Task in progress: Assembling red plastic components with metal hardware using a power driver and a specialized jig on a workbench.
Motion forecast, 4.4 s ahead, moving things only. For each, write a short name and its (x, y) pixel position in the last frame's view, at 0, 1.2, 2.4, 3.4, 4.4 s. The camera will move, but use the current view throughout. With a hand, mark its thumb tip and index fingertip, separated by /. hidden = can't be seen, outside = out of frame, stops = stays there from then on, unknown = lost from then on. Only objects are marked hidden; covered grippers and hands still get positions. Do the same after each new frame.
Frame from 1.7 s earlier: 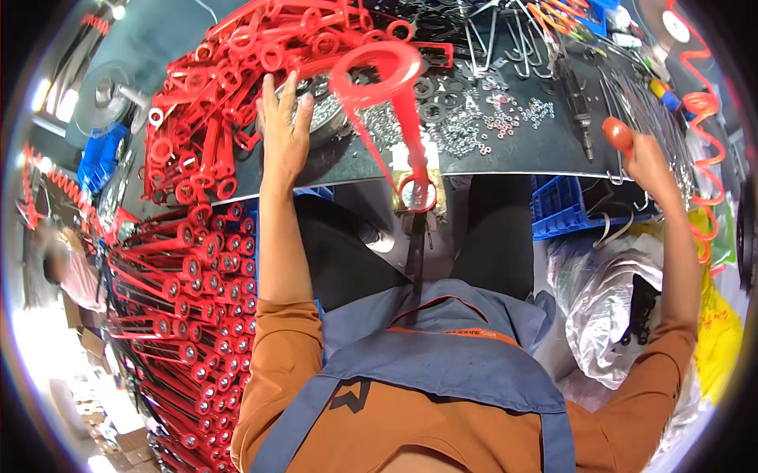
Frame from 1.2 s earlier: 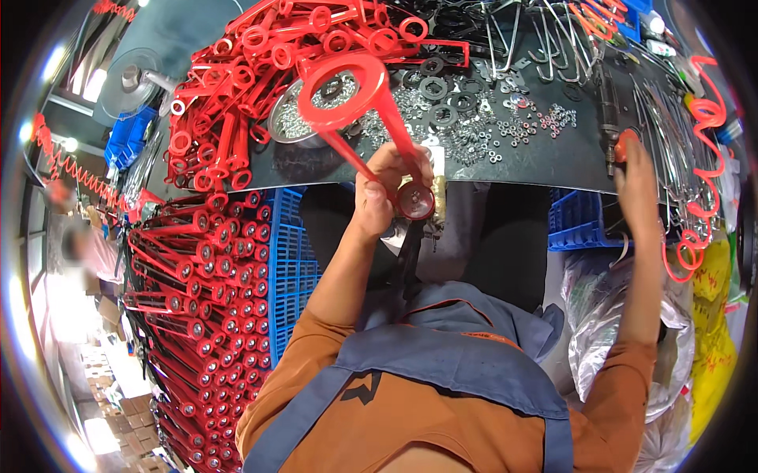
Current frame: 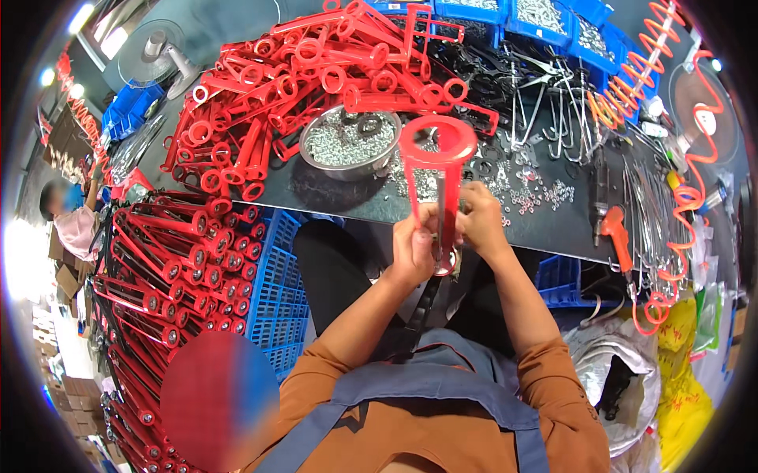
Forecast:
red caulking gun frame: (441, 189) (436, 176) (452, 159) (457, 168) (344, 208)
black straight pneumatic driver: (600, 187) (588, 165) (594, 135) outside (596, 193)
black trigger handle with metal rod: (426, 298) (423, 278) (431, 276) (431, 276) (399, 306)
left hand: (420, 237)/(452, 209) (431, 217)/(448, 200) (452, 199)/(457, 194) (458, 198)/(459, 198) (372, 230)/(402, 212)
right hand: (449, 205)/(455, 189) (580, 171)/(596, 164) (560, 126)/(570, 116) (421, 26)/(437, 18) (487, 281)/(498, 230)

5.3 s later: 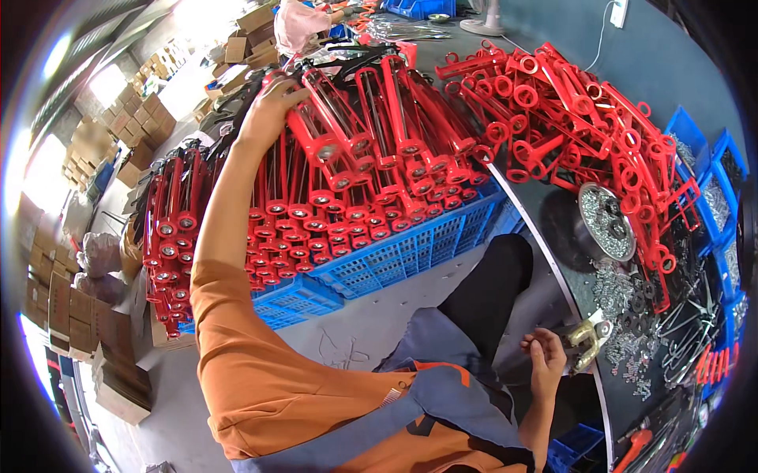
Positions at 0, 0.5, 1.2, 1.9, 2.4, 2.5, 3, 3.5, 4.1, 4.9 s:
black trigger handle with metal rod: hidden hidden (736, 307) (562, 312) (560, 360) (560, 360) (571, 357) (567, 361) stops
left hand: (284, 108)/(307, 93) (240, 124)/(244, 110) (478, 238)/(503, 234) (589, 331)/(625, 316) (568, 366)/(589, 341) (569, 368)/(589, 342) (550, 338)/(579, 328) (562, 346)/(580, 343) (552, 348)/(570, 350) (541, 288)/(555, 282)
right hand: (534, 343)/(536, 331) (583, 339)/(581, 332) (706, 351)/(704, 353) (524, 397)/(538, 385) (593, 377)/(600, 372) (616, 350)/(621, 347) (582, 364)/(595, 348) (576, 367)/(587, 355) (572, 364)/(584, 356) (634, 299)/(640, 289)

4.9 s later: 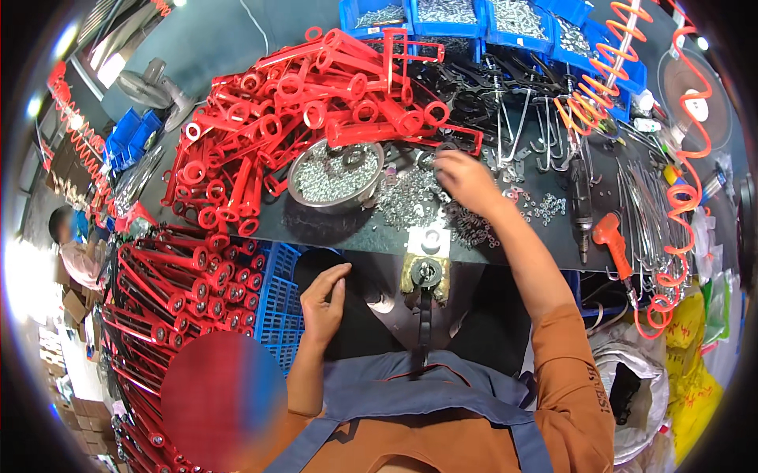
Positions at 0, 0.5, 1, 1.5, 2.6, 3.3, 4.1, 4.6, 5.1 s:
black trigger handle with metal rod: (425, 307) (425, 307) (425, 307) (425, 307) (425, 307) (424, 310) (406, 313) hidden hidden
round metal bowl of screws: (336, 173) (336, 173) (313, 199) (312, 203) (313, 198) stops
left hand: (345, 283)/(346, 268) (334, 211)/(329, 202) (296, 247)/(294, 237) (282, 247)/(272, 214) (271, 229)/(260, 215) (428, 291)/(424, 265) (396, 301)/(393, 289) (392, 273)/(394, 258) (390, 266)/(392, 256)
right hand: (444, 176)/(439, 163) (448, 201)/(443, 180) (422, 181)/(420, 169) (347, 178)/(351, 182) (409, 192)/(403, 179) (547, 305)/(538, 297) (615, 117)/(612, 117) (610, 101)/(621, 107) (615, 107)/(624, 112)

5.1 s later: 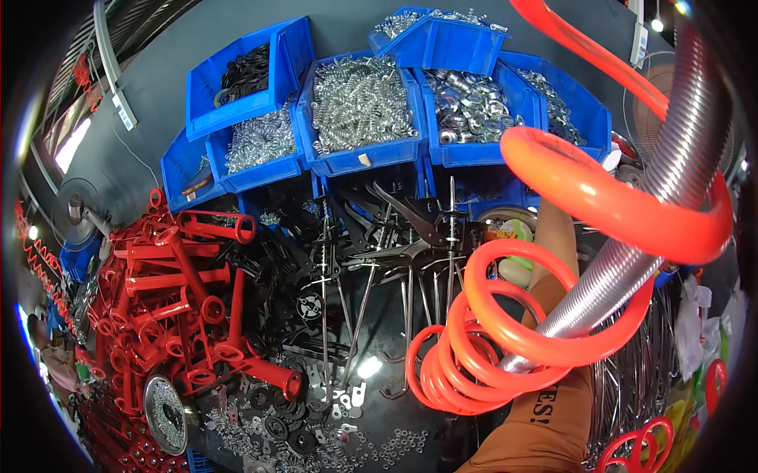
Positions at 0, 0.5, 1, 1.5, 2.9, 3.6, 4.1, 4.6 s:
red caulking gun frame: hidden hidden hidden (205, 318) (205, 318) (181, 340) (223, 442) (226, 465)
handful of shiny metal discs: hidden hidden (558, 182) (402, 427) (281, 432) stops
shiny metal disc: hidden hidden hidden hidden (393, 421) (360, 436) (368, 430) outside
left hand: outside/(258, 463) outside outside outside (150, 423)/(138, 411) (139, 368)/(153, 360) (170, 462)/outside outside
right hand: (538, 166)/(550, 168) (528, 162)/(531, 162) (558, 177)/(560, 186) (390, 437)/(389, 431) (387, 447)/(382, 449) (348, 461)/(356, 462) (348, 456)/(354, 452) outside

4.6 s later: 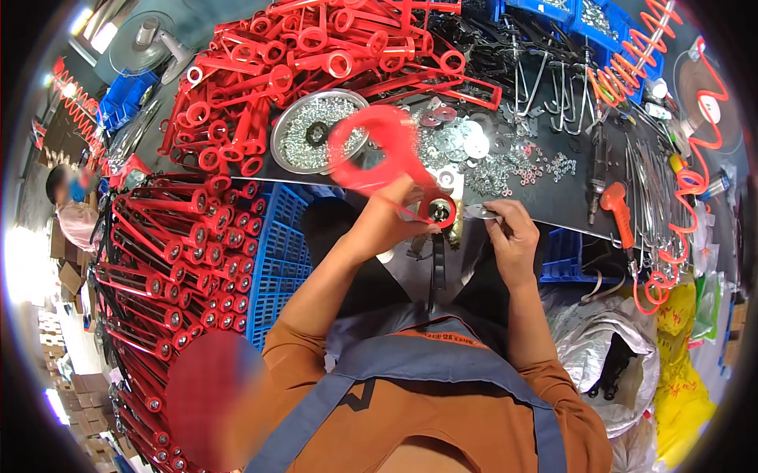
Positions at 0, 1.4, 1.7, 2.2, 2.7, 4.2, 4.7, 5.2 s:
orange pistol-grip power driver: (616, 203) (616, 203) (616, 203) (616, 203) (614, 199) (517, 260) (521, 259) (529, 266)
red caulking gun frame: (397, 168) (434, 163) (433, 146) (417, 141) stops
shiny metal disc: (481, 212) (446, 215) stops
small silver screw: hidden hidden hidden hidden hidden (390, 241) (399, 245) (414, 244)
left hand: (436, 232)/(438, 182) (435, 243)/(432, 220) (434, 237)/(439, 206) (398, 211)/(402, 186) (344, 144)/(338, 128) (371, 242)/(381, 241) (383, 239)/(388, 241) (393, 234)/(409, 254)
right hand: (490, 217)/(491, 206) (464, 247)/(456, 237) (463, 240)/(452, 225) (494, 232)/(487, 213) (614, 229)/(625, 202) (494, 309)/(481, 265) (500, 308)/(488, 267) (506, 311)/(497, 264)

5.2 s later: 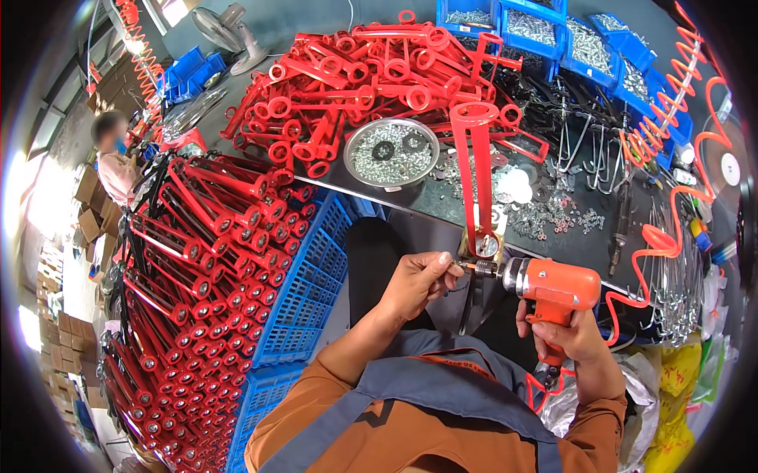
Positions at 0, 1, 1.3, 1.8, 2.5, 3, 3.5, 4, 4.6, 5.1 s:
orange pistol-grip power driver: (557, 291) (529, 224) (515, 214) (589, 250) (568, 327) (558, 323) (547, 314) (548, 308) (551, 256) (521, 225)
red caulking gun frame: (476, 171) (506, 202) (497, 186) (505, 183) (505, 183) (505, 183) (505, 183) (505, 183) (508, 187) (500, 187)
small silver screw: hidden hidden hidden hidden hidden (452, 293) (453, 293) (456, 287) (487, 249) hidden
left hand: (443, 252)/(453, 273) (474, 271)/(484, 262) (475, 271)/(482, 261) (450, 268)/(452, 259) (425, 276)/(427, 278) (435, 293)/(440, 288) (440, 289)/(445, 285) (447, 276)/(453, 287) (477, 270)/(468, 230) (489, 267)/(478, 239)
right hand: (534, 327)/(530, 287) (543, 256)/(536, 252) (537, 240)/(506, 231) (579, 293)/(568, 257) (551, 361)/(548, 322) (538, 358)/(535, 318) (529, 349)/(527, 307) (529, 343)/(529, 303) (542, 292)/(537, 265) (543, 263)/(543, 264)

